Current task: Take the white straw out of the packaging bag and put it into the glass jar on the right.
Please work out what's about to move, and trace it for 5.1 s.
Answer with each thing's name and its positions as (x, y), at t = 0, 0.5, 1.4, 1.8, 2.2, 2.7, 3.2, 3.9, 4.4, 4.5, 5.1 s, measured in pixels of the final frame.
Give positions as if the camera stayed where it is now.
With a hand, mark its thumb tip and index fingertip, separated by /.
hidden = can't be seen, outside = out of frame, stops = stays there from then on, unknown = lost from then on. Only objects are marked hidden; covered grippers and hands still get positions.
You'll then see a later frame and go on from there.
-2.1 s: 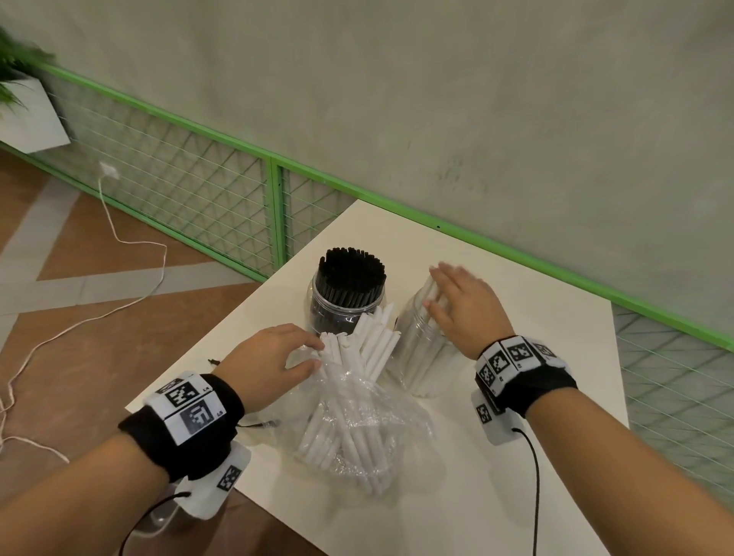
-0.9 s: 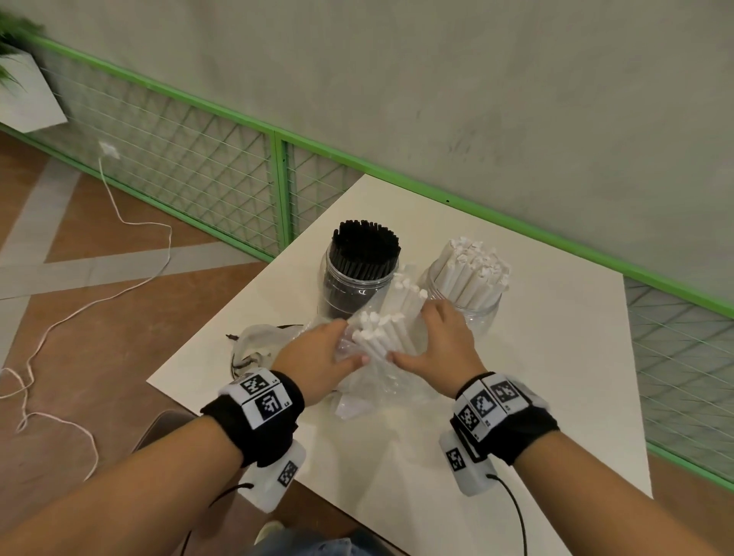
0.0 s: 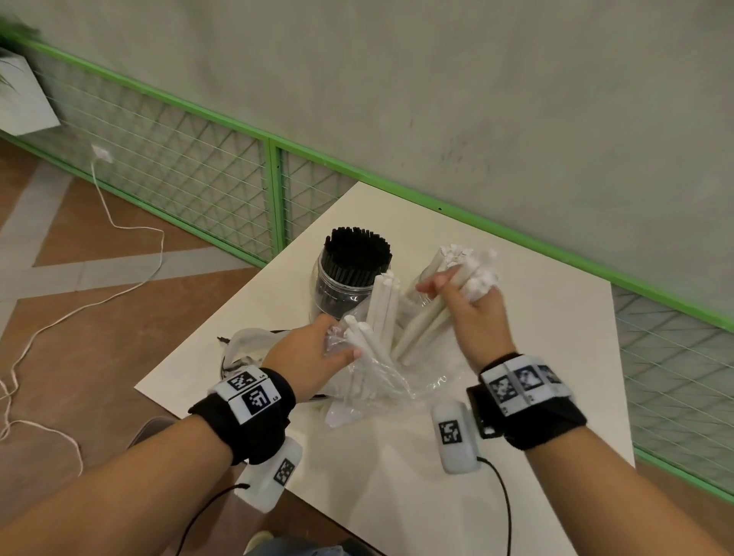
clear plastic packaging bag: (390, 373) (399, 358) (394, 362) (360, 378) (359, 371) (360, 362) (376, 353) (413, 368) (479, 383) stops
small bunch of white wrapped straws: (442, 307) (552, 242) (470, 266) (476, 255) (476, 255) (476, 255) (476, 255) (476, 255) (476, 255) (476, 255) hidden
large bunch of white wrapped straws: (373, 338) (377, 339) (373, 341) (371, 336) (379, 327) (381, 317) (408, 306) (450, 327) (571, 234) (555, 235) (512, 233)
left hand: (359, 347)/(343, 330) (356, 342)/(340, 324) (350, 351)/(333, 338) (349, 352)/(344, 343) (353, 345)/(348, 338) (352, 341)/(350, 335) (352, 329)/(349, 324) (370, 355)/(360, 323) (402, 340)/(449, 300) (404, 340)/(450, 300) (412, 336)/(440, 299)
right hand: (440, 278)/(425, 283) (589, 189)/(585, 202) (461, 266)/(499, 232) (343, 336)/(380, 281) (366, 337)/(378, 320) (363, 330)/(382, 301) (387, 308)/(404, 283) (425, 325)/(430, 313) (542, 224)/(545, 219) (529, 223)/(530, 218) (484, 222)/(495, 217)

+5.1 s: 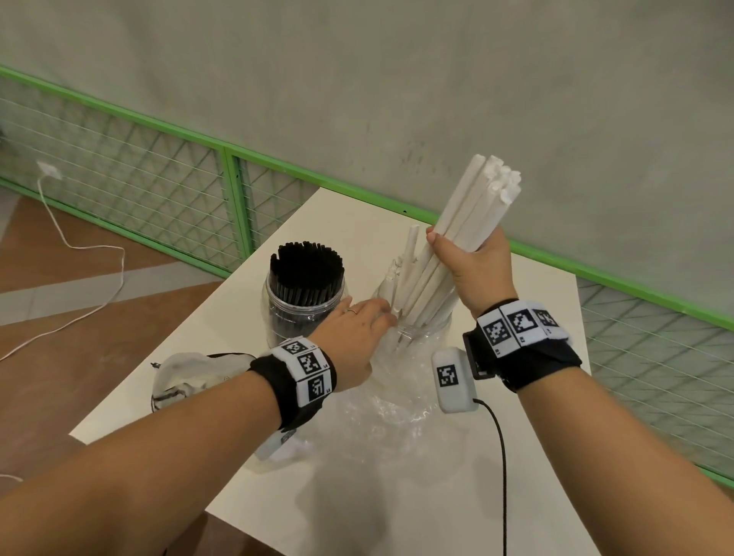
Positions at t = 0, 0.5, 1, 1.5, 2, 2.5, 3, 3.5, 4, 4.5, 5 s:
large bunch of white wrapped straws: (459, 243) (462, 247) (458, 242) (453, 243) (464, 249) (459, 264) (449, 278) (440, 293) (435, 292) (433, 288) (444, 302)
left hand: (368, 354)/(397, 313) (428, 307)/(399, 229) (444, 303)/(421, 248) (441, 309)/(425, 256) (441, 315)/(434, 255) (432, 309)/(427, 257) (414, 319)/(417, 261) (420, 314)/(406, 248) (434, 318)/(420, 269) (415, 304)/(415, 240) (460, 283)/(467, 246)
right hand: (431, 232)/(443, 226) (432, 240)/(459, 227) (429, 240)/(447, 226) (421, 249)/(436, 241) (426, 266)/(443, 249) (444, 244)/(476, 216) (445, 235)/(459, 225) (434, 264)/(449, 229) (422, 304)/(458, 262) (440, 281)/(485, 240) (465, 280)/(461, 266)

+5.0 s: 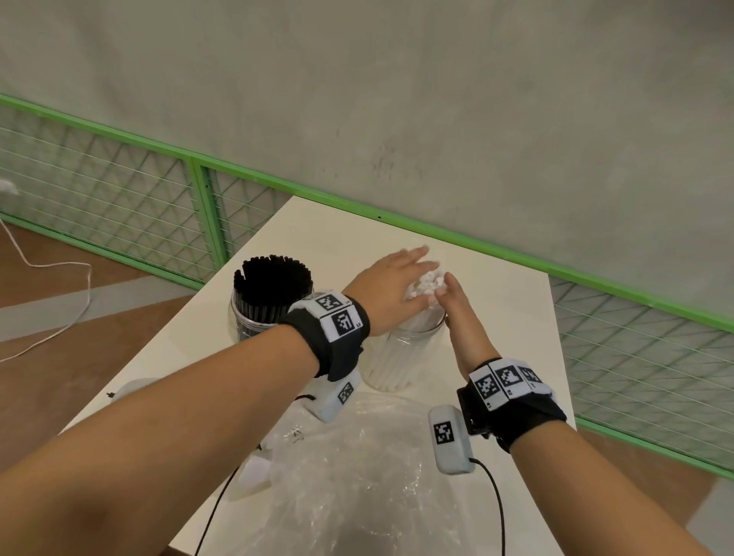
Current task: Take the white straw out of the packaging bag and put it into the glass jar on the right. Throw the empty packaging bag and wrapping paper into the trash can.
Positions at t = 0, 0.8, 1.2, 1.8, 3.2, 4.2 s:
clear plastic packaging bag: (361, 479) (361, 479) (361, 479) (360, 513) (290, 372) hidden
large bunch of white wrapped straws: (415, 312) (402, 306) (390, 308) hidden hidden hidden
left hand: (429, 293)/(435, 254) (388, 318)/(379, 267) (388, 321)/(370, 282) (342, 485)/(350, 400) (316, 352)/(323, 339) unknown
right hand: (434, 289)/(431, 274) (384, 319)/(411, 277) (377, 320)/(404, 274) (394, 498)/(400, 388) (291, 416)/(333, 325) unknown

